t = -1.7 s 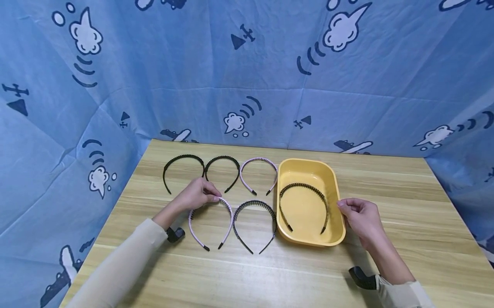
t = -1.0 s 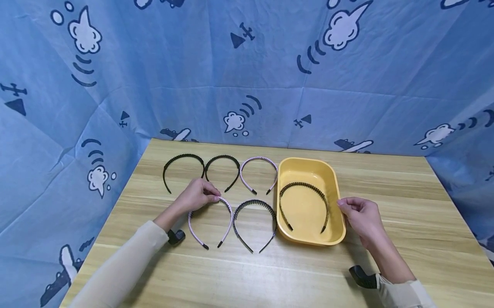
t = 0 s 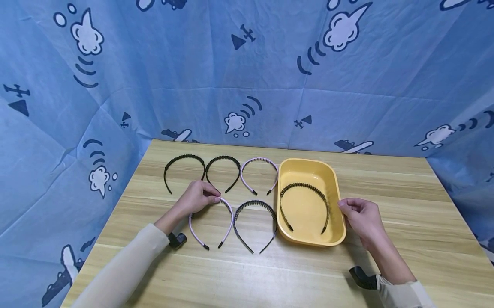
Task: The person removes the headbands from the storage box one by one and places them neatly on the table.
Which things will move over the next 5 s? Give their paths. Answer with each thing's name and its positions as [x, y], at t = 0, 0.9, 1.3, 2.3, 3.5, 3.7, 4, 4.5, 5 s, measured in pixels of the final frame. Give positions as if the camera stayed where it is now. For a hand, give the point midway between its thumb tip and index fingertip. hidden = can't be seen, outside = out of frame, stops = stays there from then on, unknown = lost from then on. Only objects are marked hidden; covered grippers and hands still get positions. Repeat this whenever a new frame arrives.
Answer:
left hand: [229, 198] [229, 193] [235, 190] [263, 178] [296, 177] [303, 177] [311, 177] [329, 180] [337, 180]

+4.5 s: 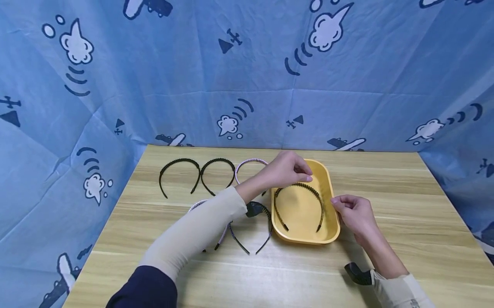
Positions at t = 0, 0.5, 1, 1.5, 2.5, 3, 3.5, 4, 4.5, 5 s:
left hand: [320, 178] [328, 178] [332, 180] [331, 181] [319, 187] [311, 185] [309, 183] [313, 189] [314, 188] [321, 188]

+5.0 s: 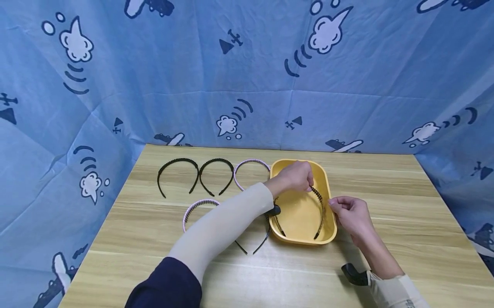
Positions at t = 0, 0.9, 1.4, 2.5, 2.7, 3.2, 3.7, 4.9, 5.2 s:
dark toothed headband: [299, 205] [298, 200] [296, 198] [289, 196] [285, 196] [276, 195] [268, 194] [243, 195] [236, 195]
left hand: [319, 189] [318, 181] [318, 180] [311, 175] [307, 176] [298, 175] [291, 175] [264, 176] [257, 177]

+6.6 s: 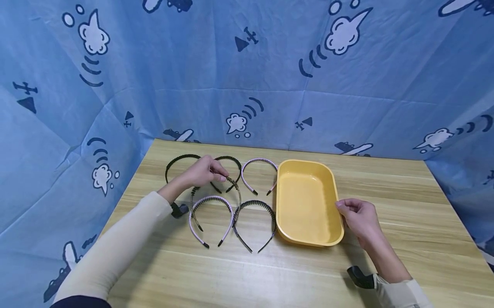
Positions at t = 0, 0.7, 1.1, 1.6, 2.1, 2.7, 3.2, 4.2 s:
dark toothed headband: [216, 196] [204, 198] [196, 201] [186, 204] [176, 207] [170, 209] [164, 212] [166, 213]
left hand: [235, 178] [223, 180] [216, 183] [206, 186] [198, 189] [191, 191] [185, 194] [188, 195]

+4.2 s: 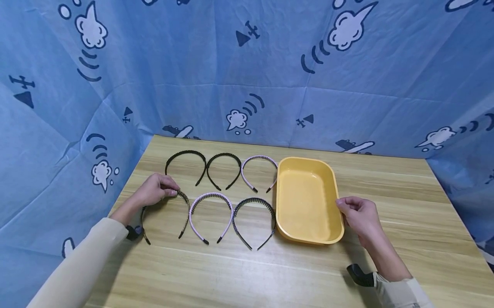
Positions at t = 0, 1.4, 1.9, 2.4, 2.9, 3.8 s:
left hand: [188, 192] [188, 192] [188, 192] [187, 189] [185, 186] [191, 181]

